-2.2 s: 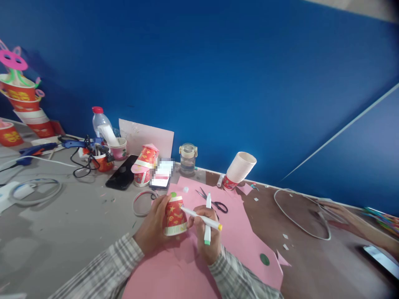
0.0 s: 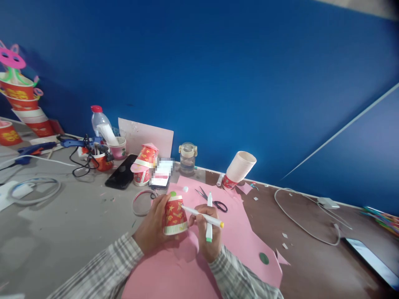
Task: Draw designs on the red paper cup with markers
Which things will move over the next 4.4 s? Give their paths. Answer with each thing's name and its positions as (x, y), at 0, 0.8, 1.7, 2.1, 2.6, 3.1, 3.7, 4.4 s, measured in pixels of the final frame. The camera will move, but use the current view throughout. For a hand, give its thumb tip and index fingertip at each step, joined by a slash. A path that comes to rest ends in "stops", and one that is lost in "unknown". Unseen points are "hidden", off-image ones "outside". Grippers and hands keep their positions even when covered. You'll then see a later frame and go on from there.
white marker with yellow end: (203, 216) (204, 218) (205, 218) (201, 218) (201, 220) (201, 218) (204, 217) (197, 221)
white marker with green end: (209, 218) (210, 219) (211, 220) (207, 220) (207, 221) (208, 220) (210, 219) (203, 222)
right hand: (199, 214)/(197, 216) (200, 216)/(198, 217) (201, 217)/(199, 217) (197, 218)/(196, 219) (197, 218)/(195, 218) (198, 216)/(196, 217) (202, 216)/(197, 215) (190, 222)/(189, 216)

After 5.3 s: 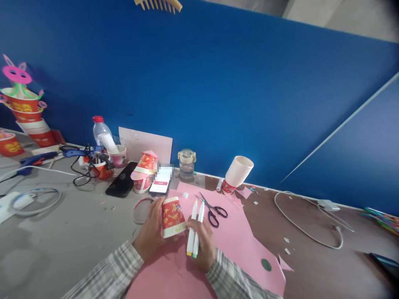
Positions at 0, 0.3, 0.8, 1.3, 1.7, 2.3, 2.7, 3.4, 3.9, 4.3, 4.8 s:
white marker with yellow end: (192, 228) (191, 228) (191, 232) (192, 233) (191, 230) (205, 229) (204, 227) (200, 226) (199, 225) (199, 225) (201, 229)
white marker with green end: (199, 228) (198, 229) (197, 234) (198, 234) (198, 230) (208, 227) (208, 226) (204, 226) (203, 225) (203, 225) (205, 230)
right hand: (188, 234)/(184, 225) (186, 237)/(184, 226) (186, 238)/(180, 235) (184, 239)/(180, 234) (183, 236)/(182, 228) (202, 232)/(192, 225) (202, 228)/(195, 220) (196, 225)/(190, 221) (195, 225)/(189, 220) (194, 224)/(189, 221) (197, 230)/(191, 226)

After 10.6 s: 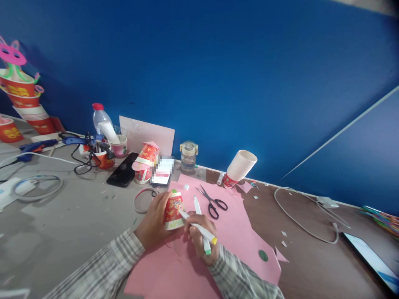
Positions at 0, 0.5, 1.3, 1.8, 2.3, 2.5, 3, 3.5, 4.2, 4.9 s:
white marker with yellow end: (198, 226) (195, 224) (199, 224) (199, 224) (202, 215) (196, 208) (195, 207) (189, 207) stops
white marker with green end: (202, 226) (199, 224) (204, 224) (203, 225) (206, 213) (202, 207) (198, 203) (209, 220) (200, 222) (200, 222)
right hand: (192, 227)/(186, 225) (190, 224)/(183, 224) (193, 224)/(189, 220) (193, 224)/(188, 221) (196, 213)/(194, 207) (193, 211)/(191, 204) (195, 208)/(190, 207) (213, 220)/(198, 206) (194, 218)/(190, 213) (194, 217)/(190, 211)

